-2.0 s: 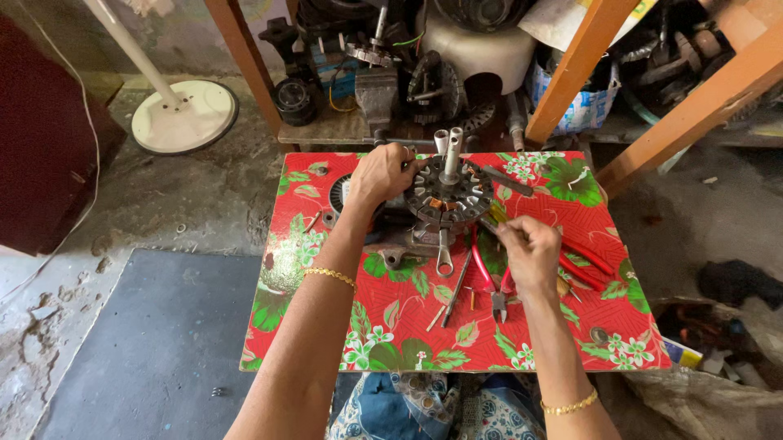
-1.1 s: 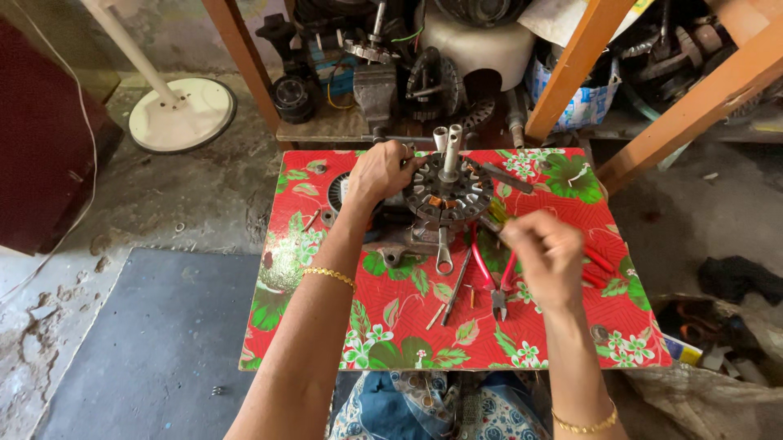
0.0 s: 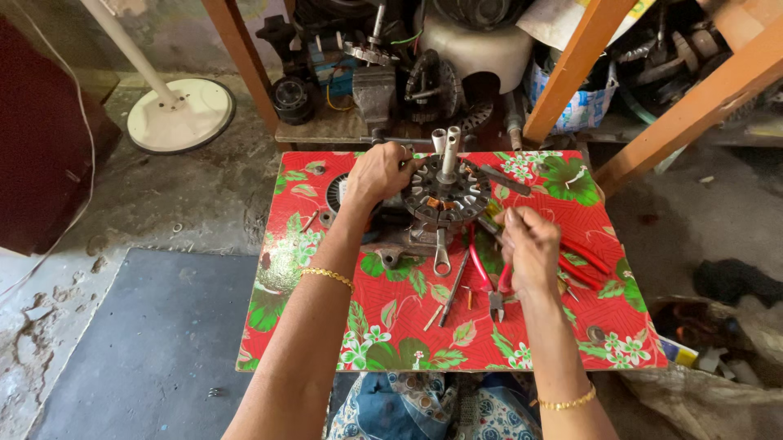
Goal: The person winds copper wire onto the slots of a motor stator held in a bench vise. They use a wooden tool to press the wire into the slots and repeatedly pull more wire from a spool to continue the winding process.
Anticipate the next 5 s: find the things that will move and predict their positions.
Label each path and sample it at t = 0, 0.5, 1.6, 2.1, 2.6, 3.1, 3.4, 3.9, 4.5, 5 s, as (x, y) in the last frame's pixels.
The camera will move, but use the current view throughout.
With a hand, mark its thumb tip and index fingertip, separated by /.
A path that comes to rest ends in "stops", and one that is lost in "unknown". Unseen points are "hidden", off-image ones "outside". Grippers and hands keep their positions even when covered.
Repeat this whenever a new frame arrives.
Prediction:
right hand: (507, 212)/(497, 221) (511, 251)/(506, 255) (460, 255)/(463, 262) (485, 219)/(501, 193) (502, 190)/(497, 197) (516, 234)/(516, 223) (472, 230)/(473, 215) (505, 197)/(500, 205) (500, 250)/(499, 236) (490, 232)/(488, 234)

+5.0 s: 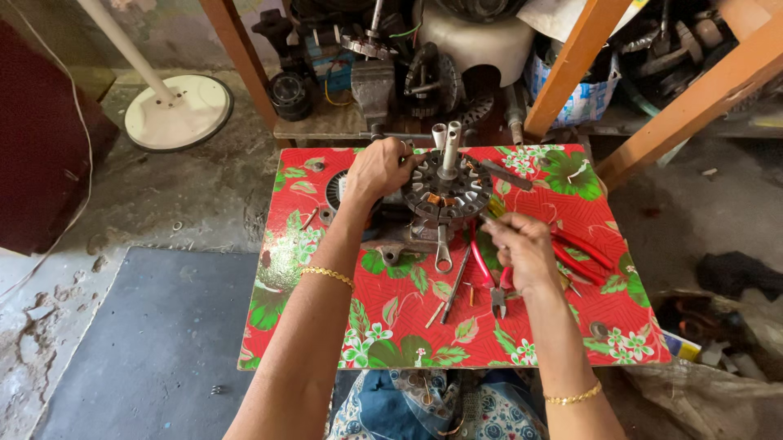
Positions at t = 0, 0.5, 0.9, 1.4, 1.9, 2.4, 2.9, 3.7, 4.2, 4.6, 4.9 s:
black spool of copper wire: (345, 196) (345, 196) (345, 196) (345, 196) (345, 196) (345, 196) (345, 196) (382, 212) (437, 251) (434, 253) (473, 305)
left hand: (422, 158)/(408, 160) (421, 156)/(411, 158) (422, 157)/(410, 156) (422, 156)/(410, 158) (424, 158)/(411, 159) (424, 155)/(410, 157) (414, 139)/(410, 142) (376, 241)/(341, 178) (442, 271)/(410, 206) (412, 268)/(388, 207) (448, 314)/(448, 249)
right hand: (493, 228)/(491, 230) (501, 207)/(503, 209) (495, 200)/(500, 204) (518, 239)/(522, 245) (477, 226)/(482, 217) (450, 244)/(447, 244) (476, 243)/(474, 242) (394, 304)/(402, 229) (455, 303)/(446, 305) (440, 307)/(431, 304) (459, 244)/(456, 252)

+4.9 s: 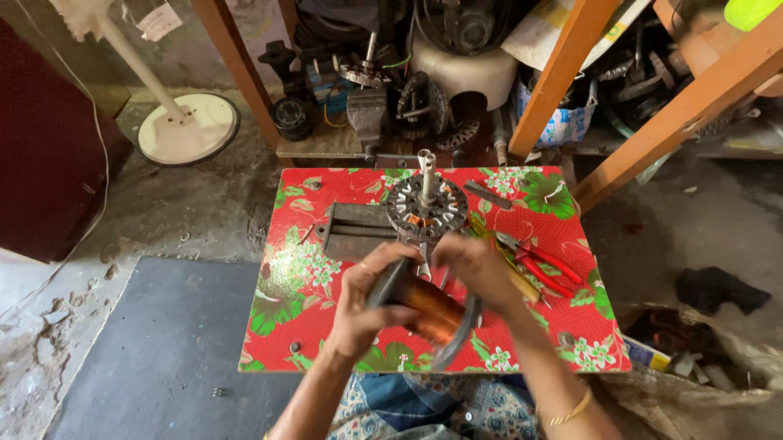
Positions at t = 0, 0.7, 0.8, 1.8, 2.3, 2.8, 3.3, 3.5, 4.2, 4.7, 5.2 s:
black spool of copper wire: (426, 308) (415, 269) (418, 277) (571, 365) (564, 339) (403, 283) (367, 256) (371, 256) (404, 247) (420, 304) (408, 312)
left hand: (418, 318)/(419, 261) (426, 293)/(393, 236) (434, 296)/(401, 243) (534, 324)/(564, 332) (532, 311)/(571, 318) (430, 277)/(445, 255) (325, 244)/(351, 228) (334, 243)/(359, 228) (389, 240)/(377, 218) (412, 307)/(411, 243) (367, 302)/(391, 253)
right hand: (432, 257)/(430, 264) (421, 326)/(419, 322) (429, 334)/(428, 333) (621, 362)/(615, 359) (635, 379)/(641, 380) (664, 295)/(665, 287) (541, 303)/(562, 221) (559, 298)/(609, 201) (443, 317)/(428, 313) (446, 287)/(443, 283) (436, 274)/(428, 270)

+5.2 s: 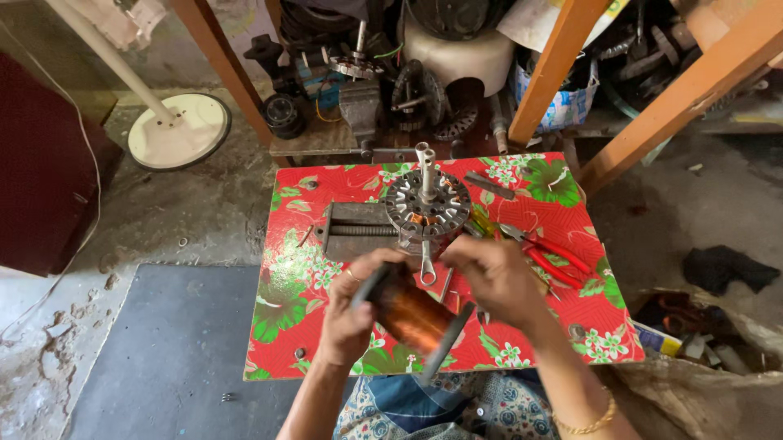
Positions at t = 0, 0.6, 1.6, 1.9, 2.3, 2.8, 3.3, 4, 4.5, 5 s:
black spool of copper wire: (412, 315) (339, 239) (336, 213) stops
left hand: (369, 306)/(392, 253) (380, 240)/(339, 207) (390, 157)/(381, 157) (416, 166)/(407, 165) (414, 162)/(405, 167) (412, 162)/(410, 161) (410, 161)/(407, 162) (405, 161)/(396, 168) stops
right hand: (440, 272)/(430, 268) (407, 294)/(402, 286) (424, 276)/(417, 265) (428, 260)/(430, 253) (421, 259)/(431, 247) (439, 252)/(439, 242) (422, 282)/(426, 259) (430, 300)/(427, 293) (452, 297)/(460, 280) (447, 233)/(444, 225)

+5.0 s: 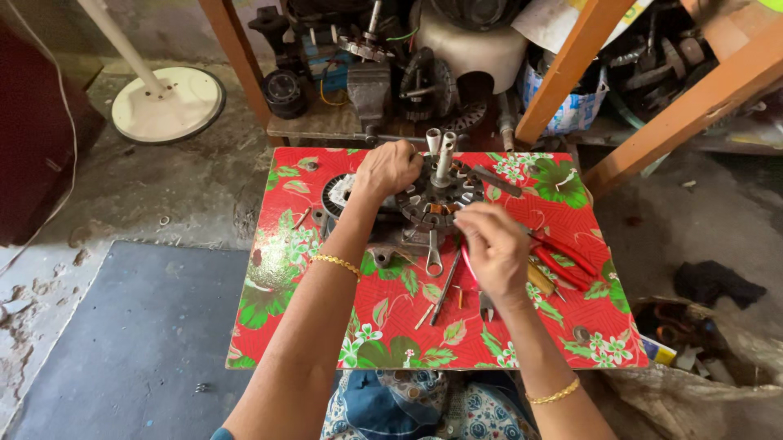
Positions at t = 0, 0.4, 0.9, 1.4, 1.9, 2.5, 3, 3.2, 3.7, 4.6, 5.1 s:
right hand: (462, 223)/(459, 215) (488, 214)/(485, 222) (447, 233)/(445, 234) (453, 233)/(460, 201) (487, 210)/(482, 214) (488, 214)/(483, 221) (472, 242)/(470, 248) (464, 253)/(461, 253) (459, 244)/(469, 193) (474, 236)/(493, 254) (452, 256)/(470, 272)

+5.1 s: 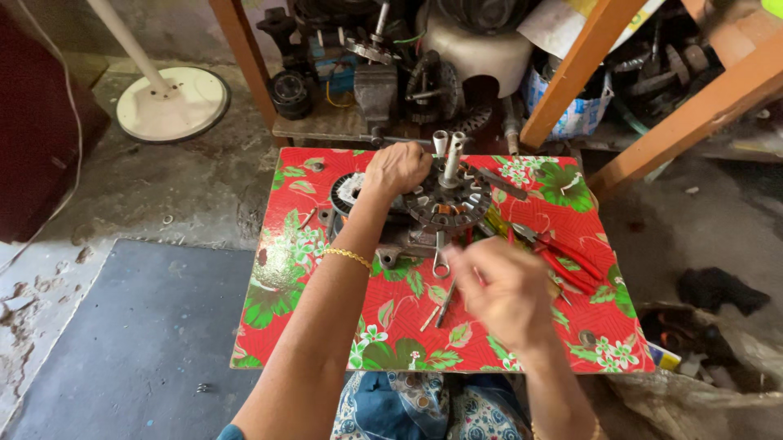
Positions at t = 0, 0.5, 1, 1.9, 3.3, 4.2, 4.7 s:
right hand: (461, 254)/(478, 271) (486, 261)/(512, 177) (474, 209)/(468, 198) (481, 252)/(487, 266) (476, 224)/(474, 214) (506, 229)/(507, 201) (466, 233)/(463, 217)

